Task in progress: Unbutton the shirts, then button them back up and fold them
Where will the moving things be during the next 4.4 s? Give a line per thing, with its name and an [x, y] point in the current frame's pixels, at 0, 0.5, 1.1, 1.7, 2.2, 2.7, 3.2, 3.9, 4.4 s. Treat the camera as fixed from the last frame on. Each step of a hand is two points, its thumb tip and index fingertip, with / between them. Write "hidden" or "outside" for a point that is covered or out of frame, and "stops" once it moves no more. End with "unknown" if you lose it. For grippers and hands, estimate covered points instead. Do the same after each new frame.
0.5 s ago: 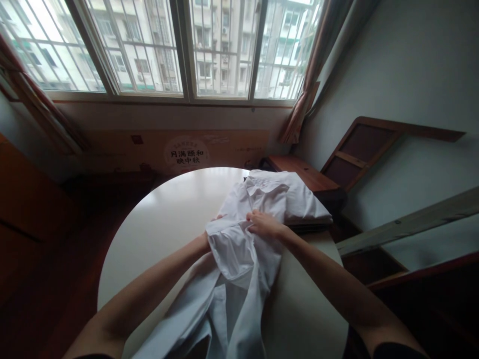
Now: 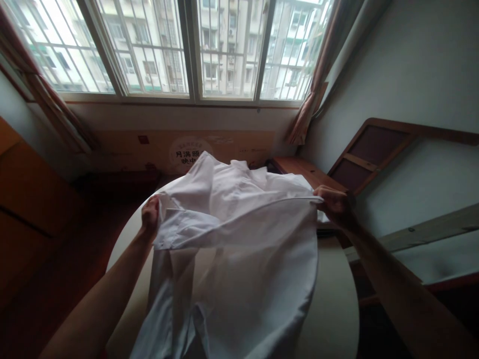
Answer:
white button-up shirt: [239, 244] [226, 261] [220, 259] [224, 257] [223, 264] [223, 263] [221, 260] [220, 256] [220, 256]
left hand: [159, 196]/[164, 202] [194, 215]/[191, 210] unknown
right hand: [311, 199]/[319, 207] [250, 212]/[247, 206] [270, 241]/[275, 243] [231, 206]/[238, 202] [232, 230]/[234, 231] [230, 206]/[230, 203] [220, 201]/[220, 202] [228, 194]/[227, 193] [221, 197]/[221, 196]

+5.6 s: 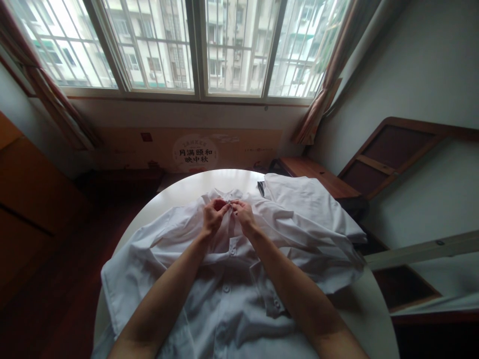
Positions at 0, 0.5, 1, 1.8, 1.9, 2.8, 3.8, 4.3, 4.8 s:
left hand: [230, 205]/[227, 203] [234, 208]/[232, 206] [230, 208]/[231, 207] [228, 209]/[231, 208] [228, 209]/[231, 208] [211, 197]/[211, 199] [225, 210]/[226, 208] [230, 211]/[228, 214] [228, 210]/[230, 211]

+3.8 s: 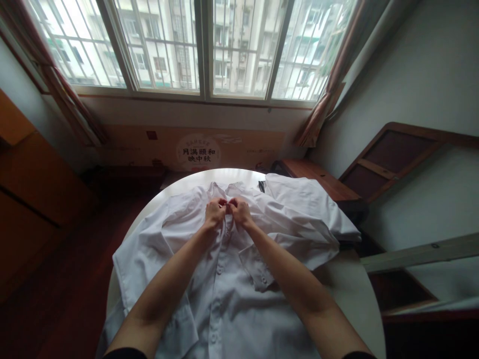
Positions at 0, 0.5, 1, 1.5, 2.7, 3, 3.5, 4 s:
left hand: [227, 206]/[228, 204] [232, 206]/[230, 209] [231, 205]/[232, 207] [228, 208]/[231, 206] [213, 190]/[213, 187] [228, 209]/[227, 209] [228, 216]/[225, 217] [227, 214]/[226, 215]
right hand: [230, 204]/[227, 205] [231, 207]/[228, 208] [231, 206]/[230, 208] [232, 206]/[230, 207] [242, 182]/[240, 186] [241, 179]/[238, 182] [228, 215]/[227, 214] [227, 216]/[226, 216]

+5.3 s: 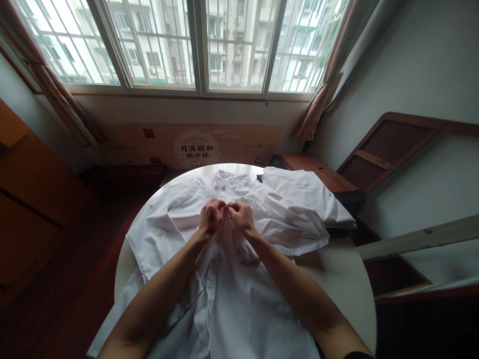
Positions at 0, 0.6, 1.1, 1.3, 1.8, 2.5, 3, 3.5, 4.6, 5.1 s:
white button-up shirt: [225, 254] [224, 255] [218, 249] [221, 244] [234, 234] [228, 232] [229, 232] [230, 231] [227, 226] [227, 227]
left hand: [225, 207]/[227, 208] [222, 206]/[221, 207] [196, 198]/[199, 195] [193, 192]/[196, 190] [218, 202]/[220, 196] [228, 213]/[228, 214] [230, 213]/[230, 213] [230, 211]/[229, 213] [215, 203]/[212, 201] [228, 219]/[225, 219]
right hand: [228, 208]/[227, 211] [225, 213]/[226, 212] [293, 214]/[288, 206] [304, 186]/[297, 184] [253, 196]/[249, 187] [229, 211]/[228, 211] [230, 211]/[230, 213] [232, 211]/[230, 212] [239, 188]/[238, 191] [233, 215]/[232, 214]

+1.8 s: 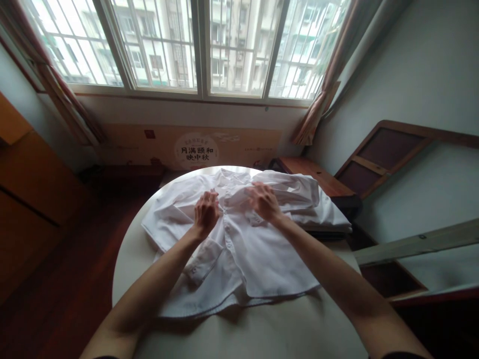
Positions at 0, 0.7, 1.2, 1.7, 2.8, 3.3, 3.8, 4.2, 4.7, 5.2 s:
white button-up shirt: [232, 234] [226, 232] [228, 232] [228, 232] [225, 226] [226, 228] [226, 229] stops
left hand: [217, 203]/[219, 197] [227, 214]/[227, 215] [229, 214]/[228, 214] [228, 212]/[228, 214] [214, 204]/[211, 202] [227, 219]/[224, 219] [224, 218]/[222, 218] [226, 223]/[223, 225] [227, 222]/[229, 221] [157, 208]/[153, 203]
right hand: [252, 198]/[248, 189] [228, 212]/[227, 212] [228, 212]/[228, 214] [231, 212]/[229, 213] [238, 190]/[237, 192] [232, 216]/[231, 215] [225, 221]/[223, 223] [227, 223]/[224, 225] [228, 220]/[227, 222] [281, 219]/[280, 224]

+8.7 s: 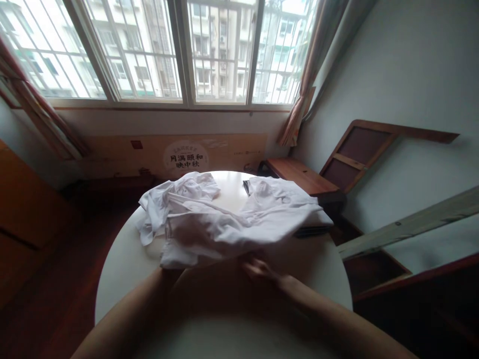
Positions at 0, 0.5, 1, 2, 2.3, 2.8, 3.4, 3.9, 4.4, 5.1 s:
white button-up shirt: hidden [242, 268] [231, 270] [217, 274] [214, 247] [218, 252] [213, 249] [218, 253] [222, 249] [224, 248]
right hand: [244, 269]/[240, 278] [270, 228]/[274, 210] [269, 219]/[272, 224] [240, 213]/[241, 210] [259, 173]/[260, 173] [245, 266]/[233, 246] [291, 190]/[287, 193] [267, 193]/[266, 186] [225, 205]/[226, 206] [225, 201]/[224, 202]

